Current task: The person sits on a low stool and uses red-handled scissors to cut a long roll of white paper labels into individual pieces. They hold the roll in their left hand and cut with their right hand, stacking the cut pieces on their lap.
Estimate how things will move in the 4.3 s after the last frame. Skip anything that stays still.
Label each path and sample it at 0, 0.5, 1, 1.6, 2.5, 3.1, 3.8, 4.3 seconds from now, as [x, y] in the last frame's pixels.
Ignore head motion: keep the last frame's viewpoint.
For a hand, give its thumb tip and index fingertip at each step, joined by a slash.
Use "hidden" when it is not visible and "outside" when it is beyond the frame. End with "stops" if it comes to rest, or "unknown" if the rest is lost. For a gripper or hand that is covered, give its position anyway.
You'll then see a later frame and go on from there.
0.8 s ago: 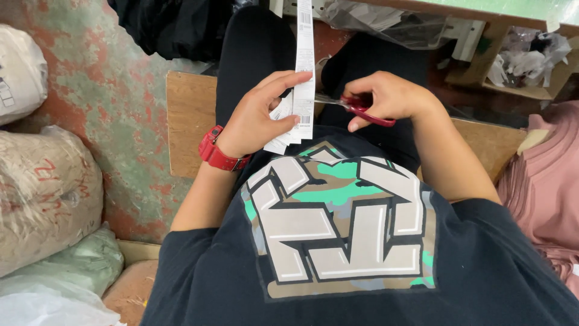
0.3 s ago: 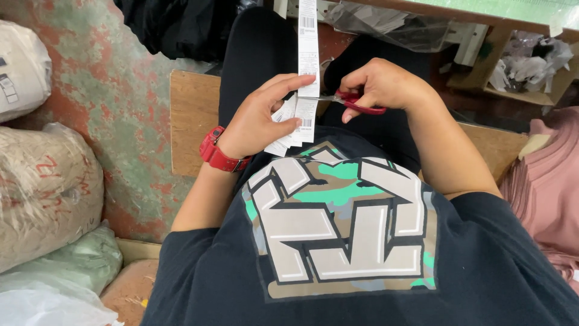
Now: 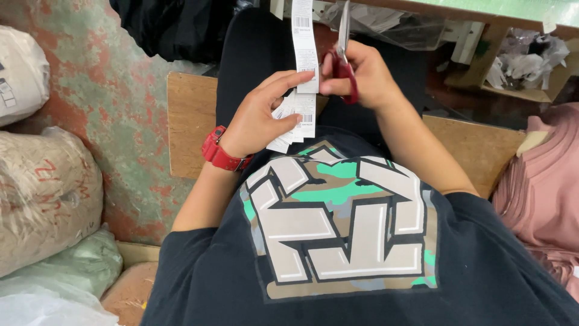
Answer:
red-handled scissors: [342, 60] [338, 113] [357, 105] [338, 95] [339, 111] [355, 103] [343, 92] [347, 65]
long white label strip: [304, 47] [320, 62] [306, 62] [306, 50] [321, 56] [310, 56] [307, 41] [316, 51]
left hand: [298, 116]/[314, 76] [311, 107]/[321, 81] [295, 115]/[307, 74] [292, 116]/[306, 77] [313, 106]/[320, 83] [298, 110]/[308, 71] [298, 112]/[305, 73] [303, 102]/[307, 65]
right hand: [319, 92]/[328, 74] [317, 122]/[325, 112] [351, 127]/[353, 110] [337, 118]/[345, 98] [318, 118]/[326, 107] [347, 123]/[355, 105] [339, 115]/[350, 97] [319, 91]/[334, 79]

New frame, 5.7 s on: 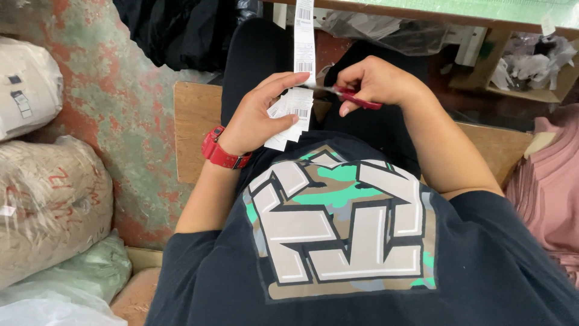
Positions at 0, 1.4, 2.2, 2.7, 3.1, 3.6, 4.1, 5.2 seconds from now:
red-handled scissors: [345, 94] [355, 96] [354, 83] [351, 40] [351, 62] [348, 64] [342, 57] [341, 57]
long white label strip: [304, 43] [312, 55] [309, 38] [326, 25] [325, 8] [320, 2] outside outside
stack of cut white labels: [289, 116] [288, 118] [290, 113] [302, 87] [297, 75] [288, 72] stops
left hand: [295, 117]/[308, 76] [298, 114]/[312, 72] [298, 112]/[309, 69] [312, 80]/[319, 39] [303, 70]/[319, 20] [295, 71]/[312, 18] [288, 69]/[311, 18] [290, 70]/[311, 18]
right hand: [340, 115]/[349, 101] [351, 117]/[353, 102] [350, 106]/[353, 93] [320, 65]/[339, 53] [336, 83]/[351, 73] [339, 83]/[347, 73] [335, 77]/[338, 66] [330, 78]/[346, 67]

